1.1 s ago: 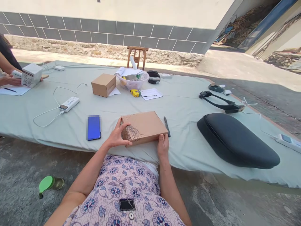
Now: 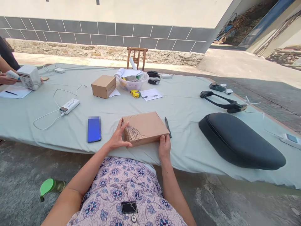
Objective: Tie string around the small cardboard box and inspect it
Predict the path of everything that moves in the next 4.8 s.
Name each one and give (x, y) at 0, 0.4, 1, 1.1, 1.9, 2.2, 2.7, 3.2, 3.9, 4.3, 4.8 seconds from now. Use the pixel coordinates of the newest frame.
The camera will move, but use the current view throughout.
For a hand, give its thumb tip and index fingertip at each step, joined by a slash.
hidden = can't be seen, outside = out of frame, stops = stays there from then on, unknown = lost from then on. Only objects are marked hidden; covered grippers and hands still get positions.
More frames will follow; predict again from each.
brown cardboard box tied with string: (145, 128) (145, 128) (142, 124) (141, 123) (146, 128) (145, 123) (147, 123) (146, 125) (146, 126) (145, 126) (136, 120)
left hand: (133, 146)/(129, 122) (132, 147)/(125, 121) (125, 134)/(123, 121) (125, 132)/(122, 121) (132, 133)/(124, 125) (133, 127)/(123, 115) (140, 130)/(126, 116) (133, 131)/(122, 119) (131, 132)/(123, 120) (129, 131)/(119, 119) (131, 131)/(124, 120)
right hand: (163, 135)/(160, 133) (165, 135)/(162, 131) (155, 135)/(154, 132) (151, 136)/(154, 130) (159, 138)/(165, 130) (151, 133)/(167, 123) (148, 134)/(166, 123) (157, 136)/(166, 126) (158, 137)/(167, 128) (157, 139)/(167, 130) (145, 141)/(147, 135)

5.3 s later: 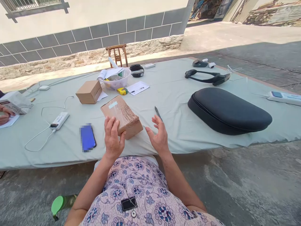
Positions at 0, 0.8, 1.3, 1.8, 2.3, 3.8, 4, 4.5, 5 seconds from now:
left hand: (124, 131)/(120, 121) (126, 138)/(125, 129) (128, 138)/(125, 130) (124, 136)/(121, 128) (130, 141)/(130, 133) (120, 130)/(107, 122) (121, 130)/(114, 124) (120, 131)/(116, 125) (122, 132)/(117, 125)
right hand: (146, 127)/(154, 115) (147, 126)/(140, 118) (147, 128)/(139, 122) (141, 125)/(138, 123) (144, 121)/(144, 115) (135, 114)/(136, 107) (135, 115)/(136, 107) (157, 121)/(154, 118) (152, 124)/(158, 115)

